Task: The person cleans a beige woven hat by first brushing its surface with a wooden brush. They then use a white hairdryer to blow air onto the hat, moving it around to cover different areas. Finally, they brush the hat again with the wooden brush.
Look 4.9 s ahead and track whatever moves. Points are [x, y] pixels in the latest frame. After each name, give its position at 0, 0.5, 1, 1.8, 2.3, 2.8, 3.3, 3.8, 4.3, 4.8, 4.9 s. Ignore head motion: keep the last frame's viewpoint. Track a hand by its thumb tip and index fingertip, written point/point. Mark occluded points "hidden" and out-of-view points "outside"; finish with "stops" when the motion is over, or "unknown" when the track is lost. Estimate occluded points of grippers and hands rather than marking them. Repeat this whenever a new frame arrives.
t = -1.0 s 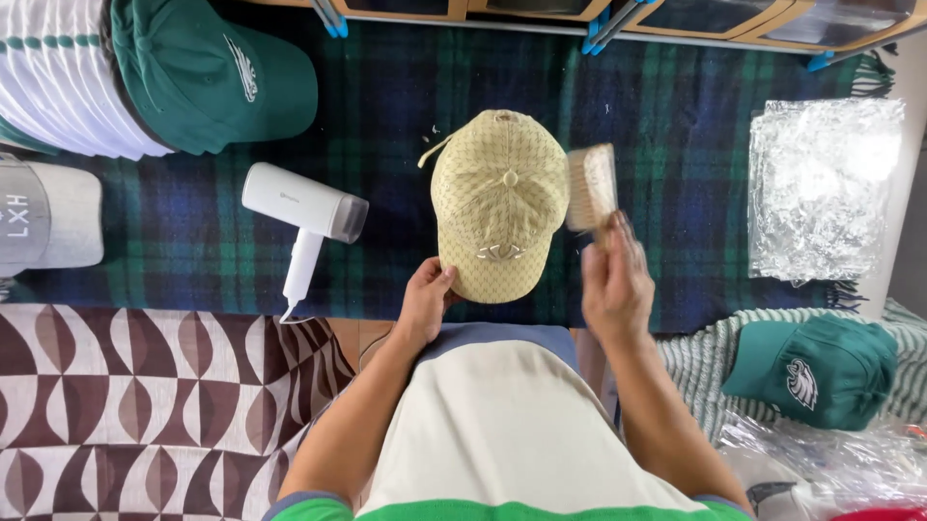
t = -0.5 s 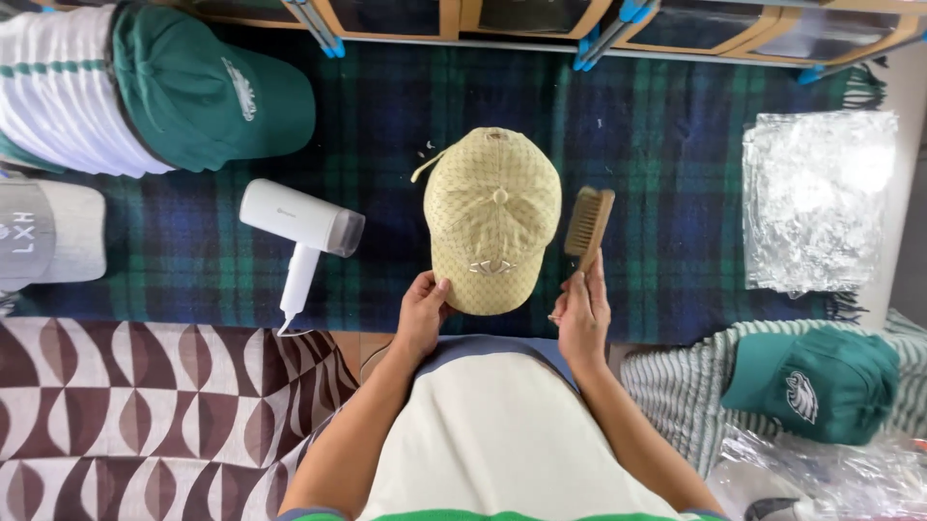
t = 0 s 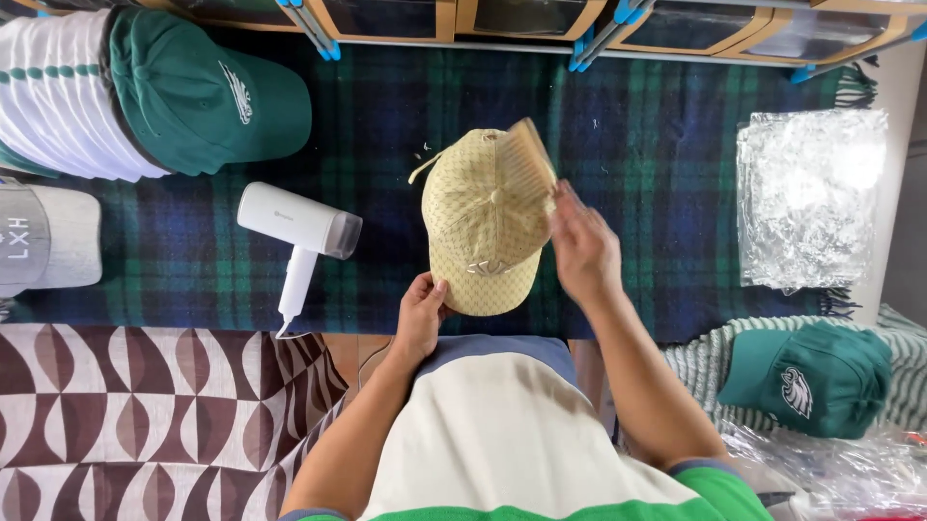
wooden brush: [533, 164] [581, 222] [589, 145] [463, 108] [468, 99] [465, 176] [492, 182] [418, 238] [434, 271] [443, 269] [436, 265]
left hand: [439, 280]/[443, 273] [440, 281]/[443, 273] [402, 276]/[401, 269] [447, 126]/[421, 138] [446, 119]/[424, 133] [446, 207]/[443, 216] [474, 204]/[445, 215] [410, 267]/[425, 281] [436, 293]/[428, 280] [379, 269]/[441, 265] [375, 271]/[437, 267]
right hand: [554, 215]/[555, 187] [580, 269]/[590, 245] [602, 185]/[605, 169] [515, 233]/[514, 223] [526, 223]/[522, 214] [535, 179]/[529, 155] [534, 156]/[525, 137] [536, 148]/[533, 133] [480, 315]/[470, 287] [469, 301]/[479, 290] [461, 300]/[471, 285]

